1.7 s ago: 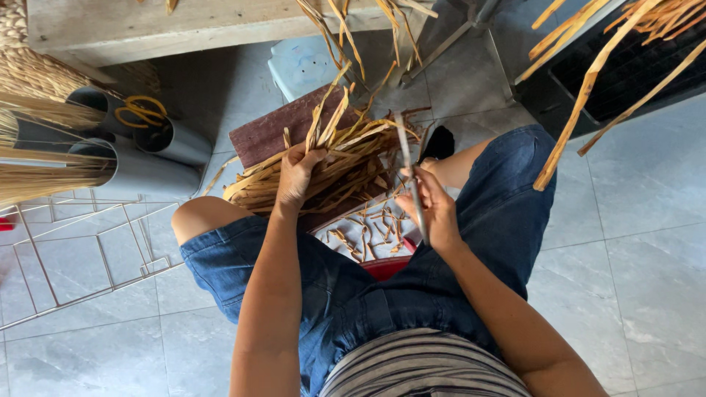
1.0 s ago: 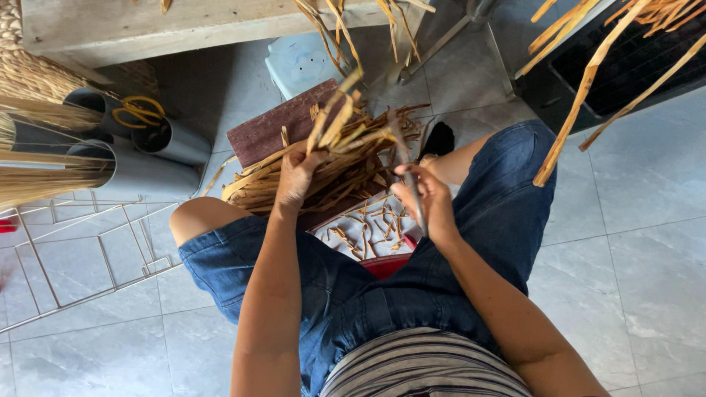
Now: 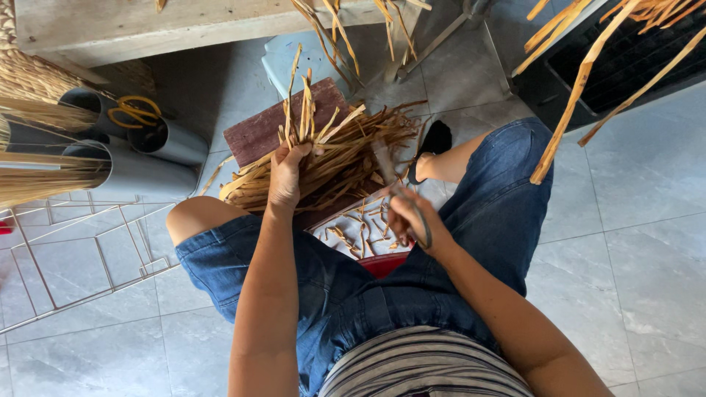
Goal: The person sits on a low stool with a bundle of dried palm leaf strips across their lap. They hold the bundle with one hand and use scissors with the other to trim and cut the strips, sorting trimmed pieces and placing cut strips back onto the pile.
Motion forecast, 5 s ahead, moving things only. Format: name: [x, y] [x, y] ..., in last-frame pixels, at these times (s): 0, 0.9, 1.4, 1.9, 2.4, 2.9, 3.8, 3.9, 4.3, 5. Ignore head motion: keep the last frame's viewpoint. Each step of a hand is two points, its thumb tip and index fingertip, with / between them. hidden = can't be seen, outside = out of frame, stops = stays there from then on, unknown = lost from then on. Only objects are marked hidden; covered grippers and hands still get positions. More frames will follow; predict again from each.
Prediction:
metal scissors: [397, 190] [383, 184] [403, 168] [416, 165] [411, 191] [399, 197] [454, 169] [434, 182] [381, 219] [379, 221]
bunch of dried palm strips: [311, 130] [324, 131] [317, 132] [321, 133] [317, 130] [317, 129] [350, 150] [362, 166] [344, 177] hidden
left hand: [307, 141]/[315, 139] [324, 143]/[326, 143] [320, 141]/[323, 140] [321, 145]/[323, 146] [317, 141]/[320, 143] [315, 142]/[318, 143] [341, 166]/[335, 166] [351, 180]/[341, 176] [343, 170]/[342, 159] [357, 180]/[354, 159]
right hand: [394, 196]/[380, 192] [373, 209]/[388, 172] [386, 189]/[401, 153] [396, 189]/[419, 156] [397, 210]/[405, 179] [400, 216]/[390, 205] [440, 176]/[434, 165] [418, 192]/[418, 174] [371, 231]/[381, 214] [367, 235]/[376, 217]

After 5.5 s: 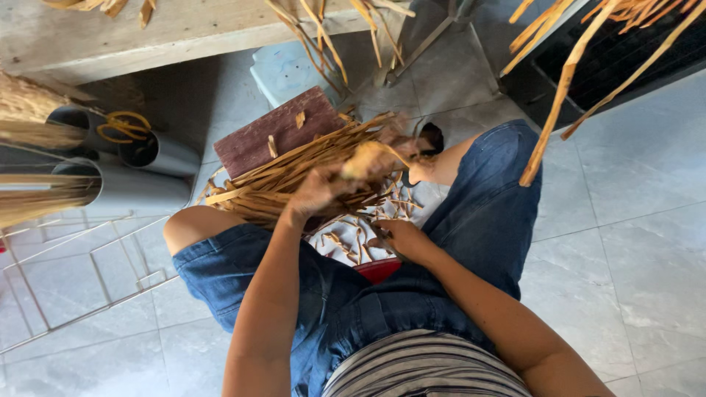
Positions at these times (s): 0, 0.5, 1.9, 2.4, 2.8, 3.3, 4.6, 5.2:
metal scissors: [377, 229] [389, 205] [387, 199] [396, 192] [406, 188] [396, 189] [453, 194] [414, 195]
bunch of dried palm strips: [359, 163] [334, 141] [344, 147] [363, 164] [347, 146] [353, 155] [342, 142] [349, 138]
left hand: [363, 184]/[365, 169] [329, 153]/[341, 146] [347, 157]/[351, 155] [356, 170]/[360, 167] [342, 165]/[347, 156] [350, 175]/[355, 163] [339, 165]/[339, 139] [330, 163]/[340, 150]
right hand: [361, 244]/[367, 225] [386, 229]/[391, 201] [375, 218]/[387, 189] [393, 191]/[394, 177] [392, 201]/[396, 180] [382, 206]/[394, 181] [441, 203]/[438, 186] [399, 224]/[407, 197]

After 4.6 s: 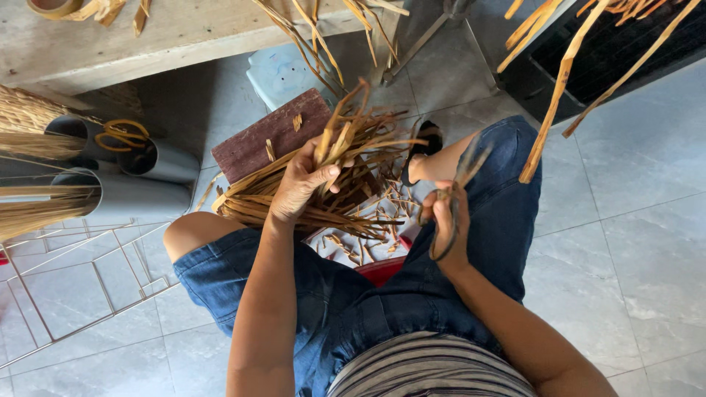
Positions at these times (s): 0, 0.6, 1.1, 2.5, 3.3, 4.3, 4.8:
metal scissors: [453, 192] [414, 194] [416, 182] [447, 195] [441, 191] [424, 188] [406, 180]
bunch of dried palm strips: [340, 143] [347, 139] [354, 154] [341, 146] [332, 153] [335, 160] [332, 171]
left hand: [338, 167]/[337, 140] [328, 164]/[338, 152] [334, 175]/[343, 161] [318, 169]/[327, 155] [299, 177]/[313, 156] [298, 180]/[314, 166] [295, 184]/[316, 168]
right hand: [441, 201]/[438, 184] [400, 224]/[407, 196] [400, 203]/[407, 184] [424, 207]/[429, 193] [427, 200]/[422, 189] [414, 194]/[405, 188] [398, 184]/[388, 179]

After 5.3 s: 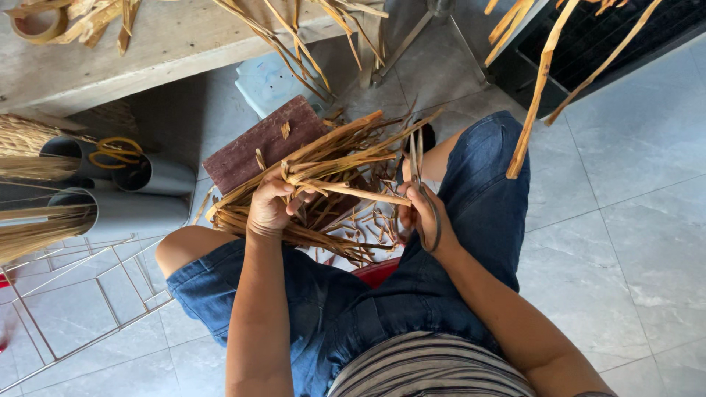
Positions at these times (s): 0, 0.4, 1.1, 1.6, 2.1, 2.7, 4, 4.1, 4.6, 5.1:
metal scissors: [419, 185] [432, 168] [382, 196] [385, 211] [384, 210] [382, 208] [367, 195] [376, 199] [387, 190] [399, 186]
bunch of dried palm strips: [325, 169] [325, 172] [348, 198] hidden hidden hidden hidden hidden hidden hidden
bunch of dried palm strips: hidden hidden hidden [328, 163] [343, 158] [340, 135] [349, 128] [349, 128] [349, 131] [350, 133]
left hand: [285, 188]/[307, 169] [289, 187]/[310, 172] [363, 181]/[363, 165] [340, 180]/[320, 158] [346, 178]/[331, 161] [348, 173]/[347, 162] [353, 176]/[353, 158] [352, 173]/[353, 158] [330, 159]/[347, 161] [337, 158]/[350, 161]
right hand: [412, 188]/[400, 190] [430, 176]/[416, 170] [379, 221]/[387, 192] [386, 228]/[386, 203] [378, 226]/[382, 206] [375, 223]/[378, 205] [368, 224]/[376, 187] [369, 222]/[377, 188] [376, 214]/[389, 176] [384, 210]/[395, 178]

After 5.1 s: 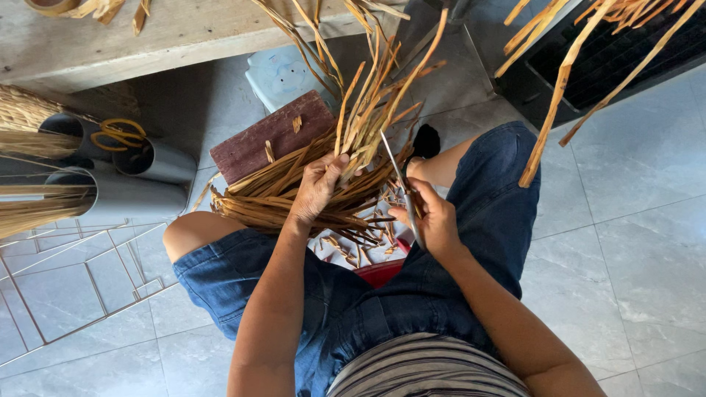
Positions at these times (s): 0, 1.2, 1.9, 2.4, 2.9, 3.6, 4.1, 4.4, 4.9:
metal scissors: [405, 189] [414, 177] [427, 171] [443, 170] [416, 184] [427, 181] [431, 174] [457, 172] [438, 168]
bunch of dried palm strips: [360, 132] [363, 135] [358, 139] [355, 142] [359, 144] [362, 151] [369, 157] [344, 137] [346, 141]
left hand: [345, 156]/[357, 161] [349, 166]/[354, 153] [339, 163]/[346, 159] [341, 164]/[346, 158] [345, 167]/[349, 159] [353, 172]/[356, 166] [358, 176]/[362, 167] [333, 156]/[343, 157] [331, 158]/[340, 165]
right hand: [389, 211]/[402, 181] [396, 203]/[411, 170] [412, 185]/[413, 169] [430, 183]/[428, 166] [405, 203]/[407, 184] [410, 196]/[415, 173] [413, 186]/[420, 166] [444, 181]/[440, 169] [430, 174]/[423, 163]

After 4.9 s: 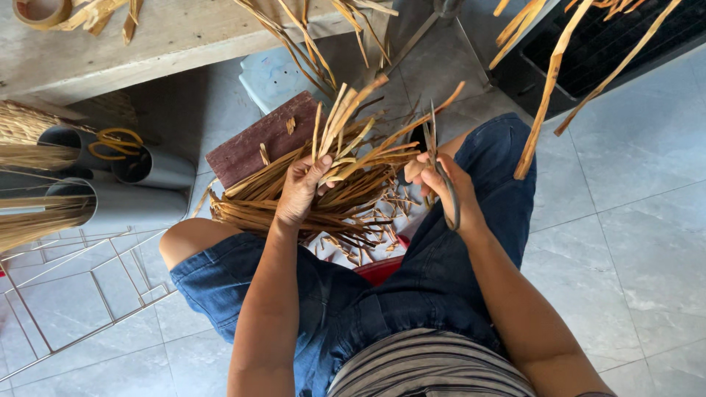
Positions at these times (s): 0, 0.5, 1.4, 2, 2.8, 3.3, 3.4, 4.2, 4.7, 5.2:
metal scissors: [435, 163] [443, 183] [394, 189] [397, 207] [411, 186] [381, 189] [375, 195] [378, 205] [387, 196] [379, 184]
bunch of dried palm strips: [341, 140] [326, 134] [324, 137] [309, 136] [321, 136] [369, 180] [344, 188] stops
bunch of dried palm strips: hidden hidden hidden hidden hidden hidden hidden [302, 131] [317, 134] [314, 136]
left hand: [327, 158]/[336, 164] [334, 158]/[331, 161] [328, 153]/[336, 162] [302, 145]/[317, 154] [320, 151]/[334, 159] [370, 200]/[370, 164] [350, 188]/[356, 164] [306, 140]/[306, 142] [317, 142]/[324, 144] [313, 142]/[325, 141]
right hand: [426, 170]/[420, 158] [427, 185]/[423, 174] [381, 204]/[383, 190] [387, 226]/[387, 207] [401, 197]/[396, 193] [375, 212]/[383, 181] [374, 213]/[380, 185] [375, 220]/[378, 192] [380, 211]/[388, 182] [371, 201]/[378, 173]

